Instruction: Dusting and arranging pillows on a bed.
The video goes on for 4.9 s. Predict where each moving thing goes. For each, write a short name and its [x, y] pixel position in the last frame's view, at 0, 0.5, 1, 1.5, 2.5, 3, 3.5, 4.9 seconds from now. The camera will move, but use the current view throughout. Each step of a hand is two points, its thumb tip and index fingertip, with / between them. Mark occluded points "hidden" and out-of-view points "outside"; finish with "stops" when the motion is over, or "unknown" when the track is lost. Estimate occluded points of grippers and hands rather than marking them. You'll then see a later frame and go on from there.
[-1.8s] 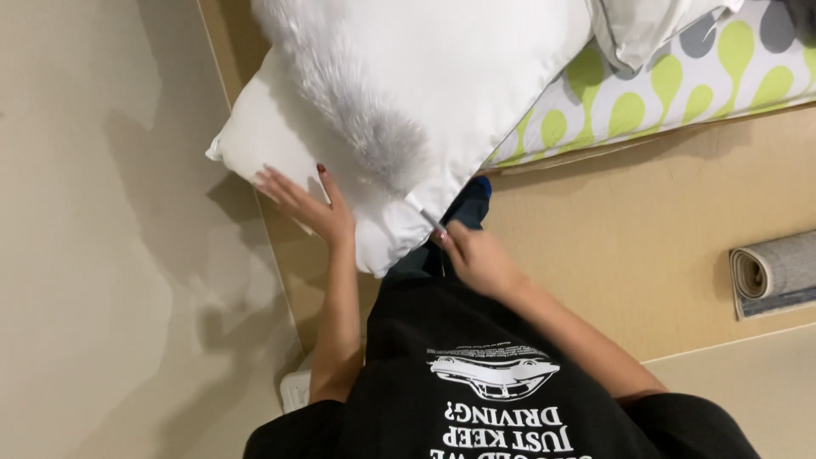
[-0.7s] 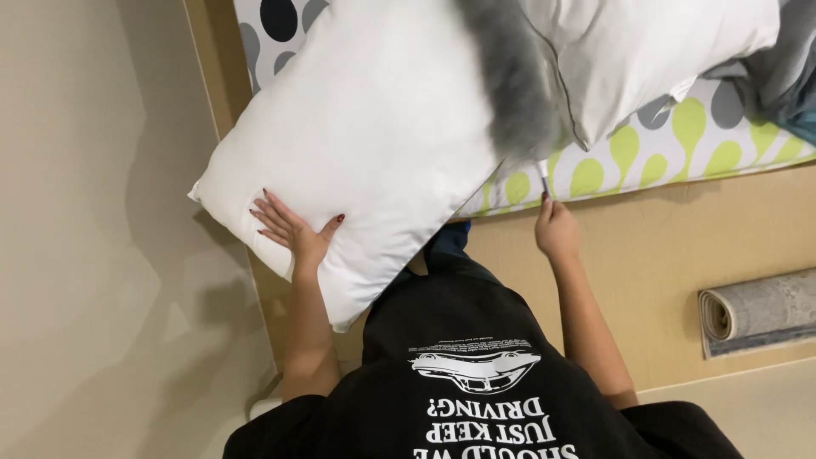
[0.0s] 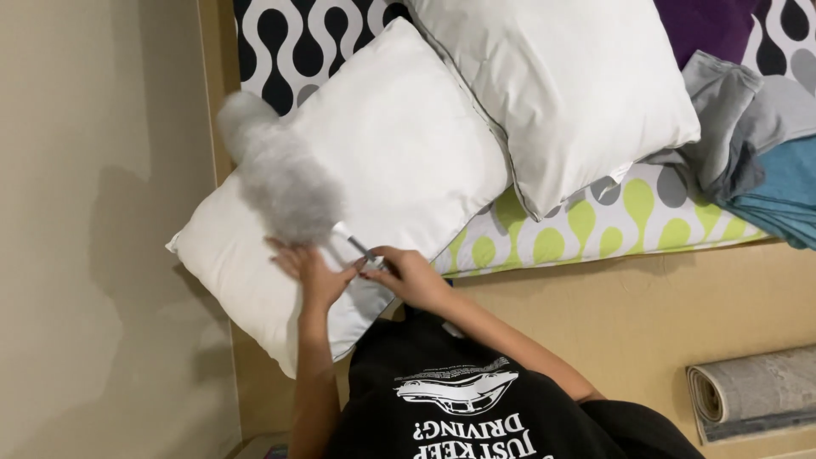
gray fluffy duster: [296, 194] [389, 121] [359, 152] [478, 126] [180, 373] [255, 273] [265, 261] [285, 290]
white rectangular pillow: [354, 185] [348, 191] [351, 187] [345, 184] [307, 220] [311, 243] [311, 243] [317, 248]
left hand: [364, 261]/[313, 238] [400, 249]/[312, 220] [399, 249]/[314, 218] [394, 247]/[318, 213] [347, 328]/[334, 299] [241, 407]/[199, 408] [264, 350]/[264, 341] [294, 335]/[309, 349]
right hand: [371, 273]/[373, 258] [468, 203]/[457, 181] [449, 230]/[438, 211] [513, 214]/[510, 200] [292, 334]/[273, 312] [337, 344]/[320, 321] [357, 341]/[353, 316] [387, 362]/[388, 347]

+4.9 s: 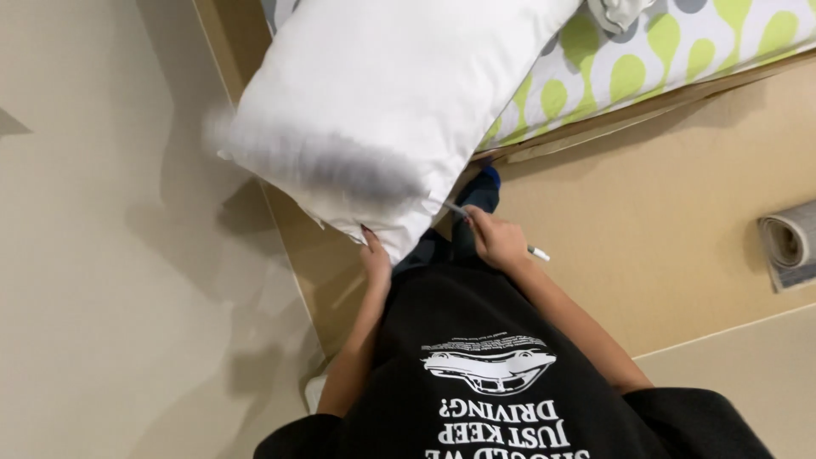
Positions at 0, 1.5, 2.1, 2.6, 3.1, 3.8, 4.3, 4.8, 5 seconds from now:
gray fluffy duster: [357, 171] [594, 53] outside outside [235, 96] [463, 52] [363, 72] [347, 73] [405, 72]
white rectangular pillow: [395, 89] [269, 93] outside [341, 2] [311, 27] [282, 26] [291, 28] [330, 45] [329, 43]
left hand: [368, 230]/[383, 245] outside outside [398, 208]/[400, 208] [269, 226]/[295, 221] [240, 189]/[269, 174] [249, 179]/[271, 154] [294, 229]/[312, 239] [302, 225]/[313, 236]
right hand: [475, 224]/[473, 210] [614, 160]/[600, 168] [637, 31]/[616, 46] [614, 30]/[596, 51] [371, 147]/[368, 145] [484, 168]/[477, 166] [461, 170]/[457, 156] [465, 174]/[462, 159] [494, 171]/[490, 168]

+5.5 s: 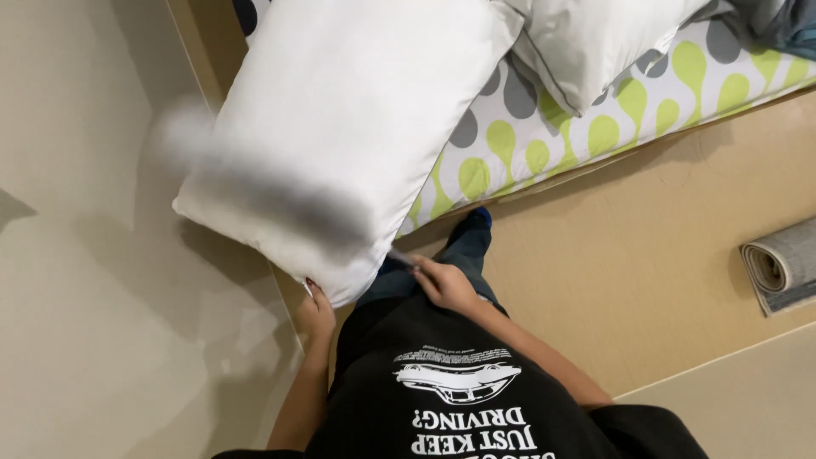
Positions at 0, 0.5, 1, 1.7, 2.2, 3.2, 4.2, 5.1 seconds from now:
gray fluffy duster: [310, 210] [525, 90] [308, 289] [308, 319] [491, 37] [344, 44] [325, 36] outside
white rectangular pillow: [347, 134] [339, 147] [332, 147] [325, 137] [322, 135] [320, 48] [319, 54] [303, 37]
left hand: [314, 282]/[322, 295] [322, 285]/[332, 290] [337, 291]/[334, 283] [327, 289]/[342, 290] [327, 299]/[317, 297] [333, 167]/[290, 164] [372, 88]/[329, 87] [360, 72]/[327, 48]
right hand: [425, 267]/[420, 247] [503, 183]/[504, 178] [432, 257]/[418, 249] [412, 273]/[404, 265] [528, 147]/[523, 145] [450, 119]/[440, 99] [440, 46]/[418, 30] outside

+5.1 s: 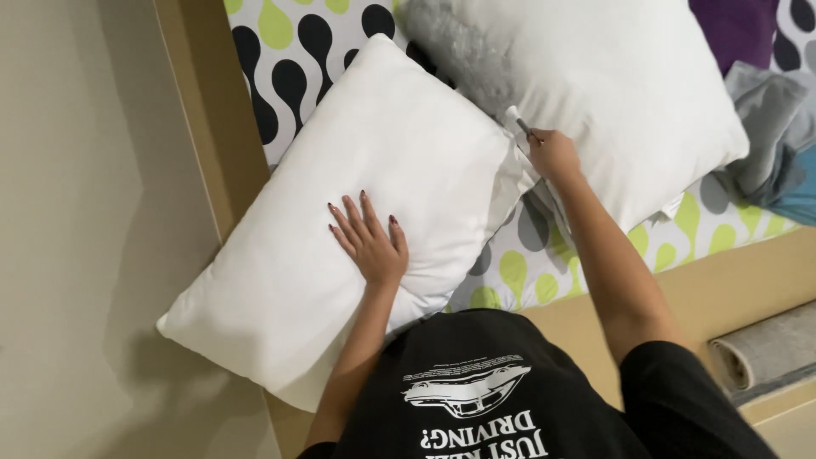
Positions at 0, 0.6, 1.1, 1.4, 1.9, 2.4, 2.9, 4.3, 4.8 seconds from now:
gray fluffy duster: [478, 70] [399, 159] [474, 127] [290, 368] [526, 199] [307, 456] outside [293, 455] [548, 214]
white rectangular pillow: [351, 229] [355, 228] [352, 235] [365, 227] [362, 231] [375, 240] [375, 233] [381, 234] [358, 245]
left hand: [391, 218]/[359, 194] [396, 222]/[364, 203] [264, 283]/[207, 302] [246, 352]/[258, 350] [290, 377]/[311, 363] [307, 425]/[316, 423] [297, 425]/[312, 405] [316, 387]/[329, 374] [308, 393]/[303, 384]
right hand: [528, 137]/[526, 129] [510, 208]/[501, 191] [511, 236]/[512, 215] [420, 356]/[395, 338] [546, 307]/[545, 286] [416, 447]/[383, 432] outside/[389, 451] [401, 433]/[387, 421] [559, 305]/[558, 292]

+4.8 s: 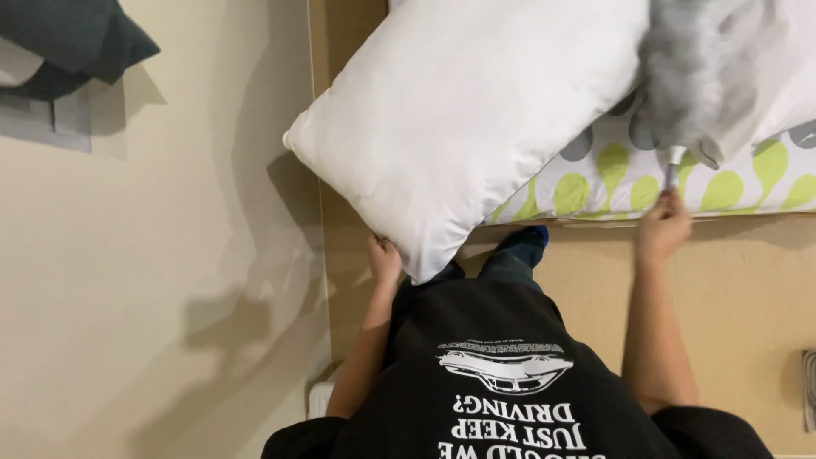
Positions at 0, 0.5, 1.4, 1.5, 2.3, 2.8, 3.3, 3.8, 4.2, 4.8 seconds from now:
gray fluffy duster: [691, 89] [471, 139] [420, 106] [418, 98] [668, 3] [704, 60] [694, 76] [593, 87] [692, 94] outside
white rectangular pillow: [465, 108] [479, 87] [498, 71] [499, 73] [488, 60] [484, 57] [484, 58] [478, 59] [484, 79] [500, 106]
left hand: [385, 236]/[380, 232] [446, 167]/[423, 141] [526, 132]/[519, 106] [519, 128]/[512, 110] [466, 95]/[472, 69] [461, 93]/[465, 68] [468, 88]/[470, 74] [452, 70]/[446, 85] [518, 145]/[525, 122] [521, 205]/[543, 187]
right hand: [668, 196]/[670, 185] [576, 223]/[575, 214] [565, 182]/[560, 197] [578, 177]/[569, 188] [700, 103]/[681, 104] [710, 142]/[696, 142] [697, 176]/[686, 177] [665, 191]/[660, 191] [699, 198]/[682, 200] outside

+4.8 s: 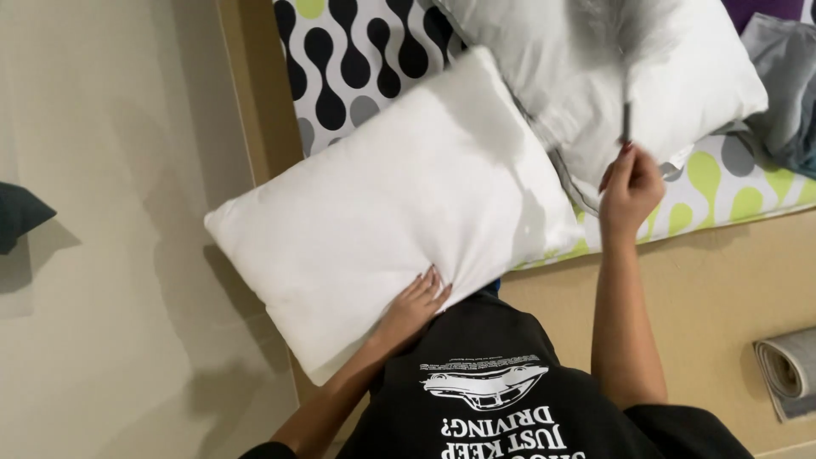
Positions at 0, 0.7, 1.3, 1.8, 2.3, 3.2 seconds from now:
gray fluffy duster: [641, 28] [503, 87] [573, 126] [466, 76] outside outside
white rectangular pillow: [395, 210] [391, 220] [402, 205] [398, 206] [397, 198] [413, 195]
left hand: [432, 293]/[448, 275] [436, 303]/[437, 278] [433, 226]/[411, 182] [433, 225]/[411, 184] [428, 222]/[406, 182] [420, 202]/[407, 172]
right hand: [629, 149]/[617, 147] [539, 194]/[544, 173] [601, 180]/[589, 185] [479, 123]/[455, 125] [410, 151]/[397, 145] [557, 362]/[551, 355]

